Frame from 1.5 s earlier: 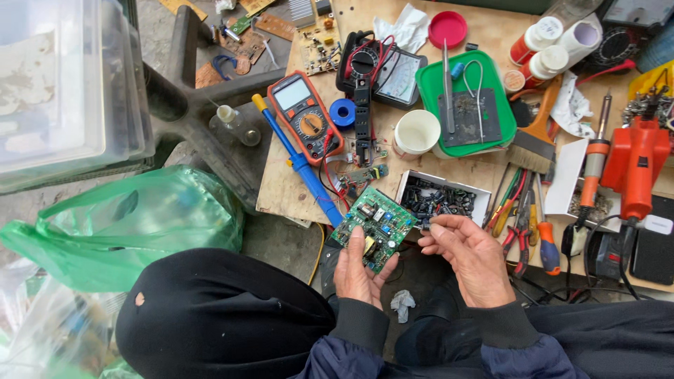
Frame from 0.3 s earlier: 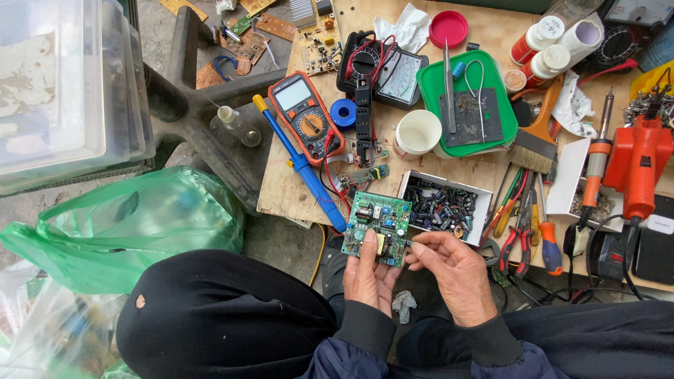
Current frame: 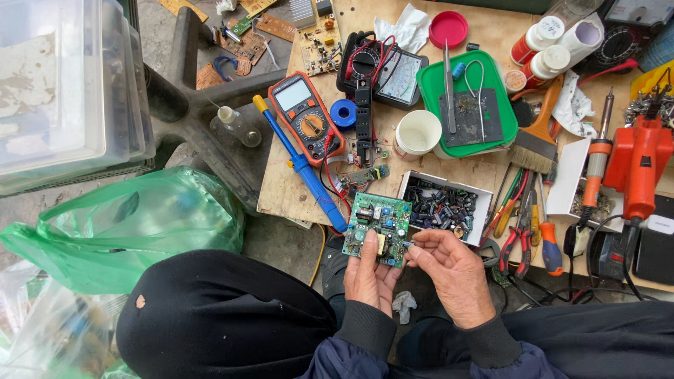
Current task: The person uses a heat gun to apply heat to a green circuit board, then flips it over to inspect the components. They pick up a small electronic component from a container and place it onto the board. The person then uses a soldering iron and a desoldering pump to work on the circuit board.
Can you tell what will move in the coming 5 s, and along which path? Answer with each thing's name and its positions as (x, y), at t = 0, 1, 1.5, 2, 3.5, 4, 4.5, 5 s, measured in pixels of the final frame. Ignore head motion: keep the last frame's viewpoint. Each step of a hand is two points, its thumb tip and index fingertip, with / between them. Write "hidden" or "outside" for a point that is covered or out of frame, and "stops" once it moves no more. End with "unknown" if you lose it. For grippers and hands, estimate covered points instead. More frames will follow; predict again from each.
green circuit board with yellow transformer: (377, 230) (382, 227) (384, 226) (434, 209) stops
small dark capacitor: (408, 245) (408, 244) (414, 239) (476, 233) (453, 238) (453, 242) stops
left hand: (371, 237)/(372, 244) (382, 244)/(379, 246) (382, 243)/(387, 240) (439, 219)/(432, 222) (459, 253)/(452, 232) (459, 255)/(451, 236) (458, 256)/(451, 239) (460, 256)/(453, 243)
right hand: (413, 253)/(415, 241) (415, 245)/(414, 245) (420, 244)/(422, 238) (487, 231)/(487, 225) (463, 242)/(455, 228) (466, 241)/(461, 233) stops

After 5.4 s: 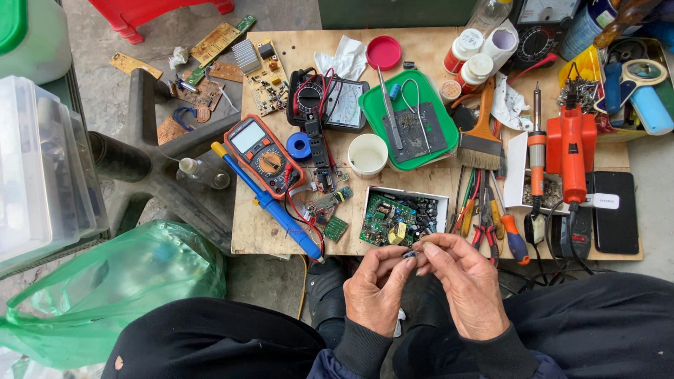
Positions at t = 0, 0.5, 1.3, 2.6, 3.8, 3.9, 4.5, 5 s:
green circuit board with yellow transformer: (389, 222) (389, 222) (389, 222) (389, 222) (389, 225) (388, 226) (405, 252) (415, 247)
small dark capacitor: (409, 254) (411, 255) (411, 255) (404, 258) hidden hidden (456, 242) (538, 241)
left hand: (412, 263)/(405, 253) (414, 264)/(409, 253) (413, 264)/(407, 254) (404, 268)/(397, 259) (401, 229)/(356, 217) (403, 229)/(358, 217) (393, 261)/(371, 246) (414, 265)/(346, 244)
right hand: (430, 249)/(424, 241) (427, 253)/(419, 247) (433, 249)/(418, 246) (435, 245)/(424, 245) (427, 211)/(416, 221) (424, 207)/(413, 212) (471, 237)/(452, 229) (560, 233)/(537, 240)

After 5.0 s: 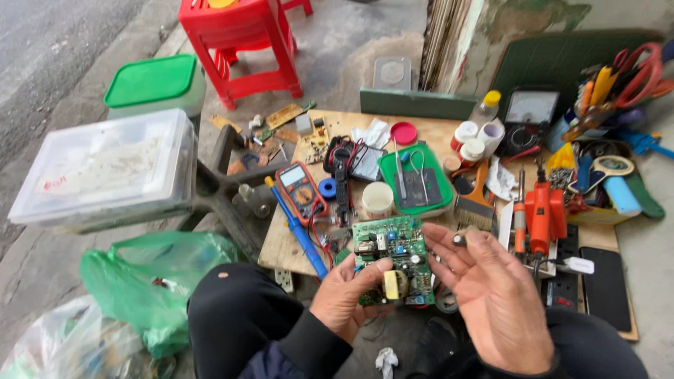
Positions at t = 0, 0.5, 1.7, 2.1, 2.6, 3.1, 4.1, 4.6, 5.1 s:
green circuit board with yellow transformer: (393, 261) (341, 182) (301, 187) (321, 226) (347, 271) (359, 292) stops
small dark capacitor: (459, 240) (409, 124) (350, 165) (363, 202) (379, 247) (383, 266) stops
left hand: (383, 259)/(344, 257) (329, 179)/(298, 179) (306, 188)/(304, 179) (320, 221)/(314, 213) (340, 263)/(336, 266) (350, 285)/(333, 310) (354, 293)/(351, 296) stops
right hand: (471, 234)/(459, 240) (415, 118)/(419, 118) (357, 164)/(357, 159) (370, 202)/(368, 195) (386, 247)/(385, 240) (389, 265)/(390, 260) stops

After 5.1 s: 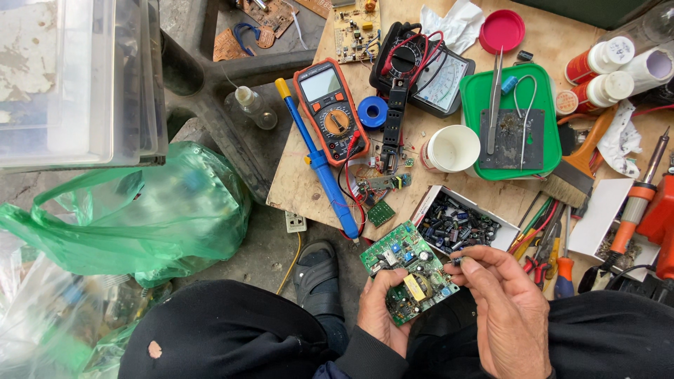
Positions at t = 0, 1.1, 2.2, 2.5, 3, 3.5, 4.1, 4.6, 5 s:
green circuit board with yellow transformer: (410, 273) (440, 262) outside outside outside outside outside outside outside
small dark capacitor: (457, 261) (496, 298) outside outside outside outside outside outside outside
left hand: (401, 271)/(396, 269) (411, 212)/(408, 204) outside outside outside outside outside outside outside
right hand: (468, 264)/(465, 252) (531, 269)/(507, 289) outside outside outside outside outside outside outside

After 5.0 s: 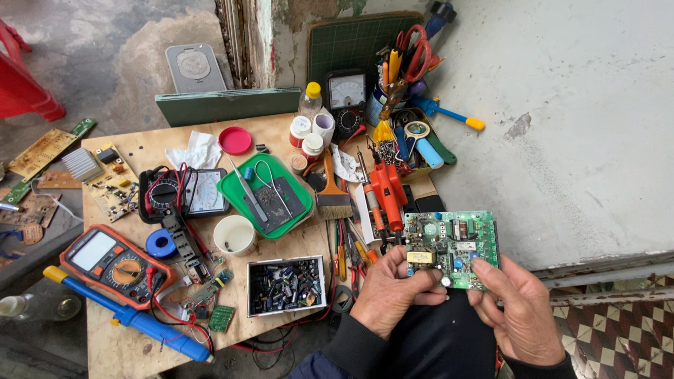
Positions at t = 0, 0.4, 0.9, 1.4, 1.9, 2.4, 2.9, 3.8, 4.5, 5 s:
left hand: (441, 276)/(430, 258) (433, 277)/(429, 256) (431, 279)/(430, 257) (429, 279)/(428, 257) (430, 285)/(428, 259) (429, 285)/(428, 261) (431, 283)/(431, 264) (426, 288)/(427, 260) (427, 298)/(421, 257) (429, 300)/(427, 259)
right hand: (480, 264)/(469, 270) (479, 262)/(468, 273) (482, 261)/(465, 259) (481, 259)/(464, 265) (483, 256)/(473, 271) (488, 251)/(472, 270) (490, 251)/(469, 267) (491, 251)/(467, 261) stops

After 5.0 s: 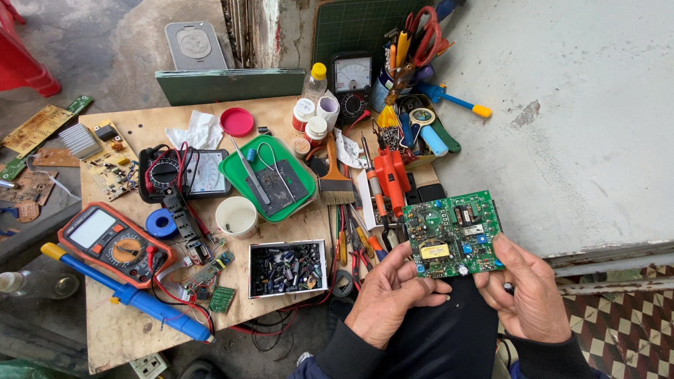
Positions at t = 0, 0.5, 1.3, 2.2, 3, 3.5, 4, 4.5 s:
green circuit board with yellow transformer: (454, 235) (453, 234) (453, 236) (443, 246) stops
left hand: (433, 284)/(432, 244) (434, 281)/(430, 244) (438, 283)/(433, 252) (439, 278)/(427, 247) (426, 292)/(433, 250) (424, 286)/(430, 254) (425, 286)/(428, 258) (422, 280)/(422, 257)
right hand: (500, 240)/(483, 262) (500, 239)/(483, 264) (501, 242)/(476, 247) (490, 239)/(482, 268) (492, 238)/(479, 261) (492, 238)/(476, 261) (490, 239)/(476, 264) (489, 242)/(464, 246)

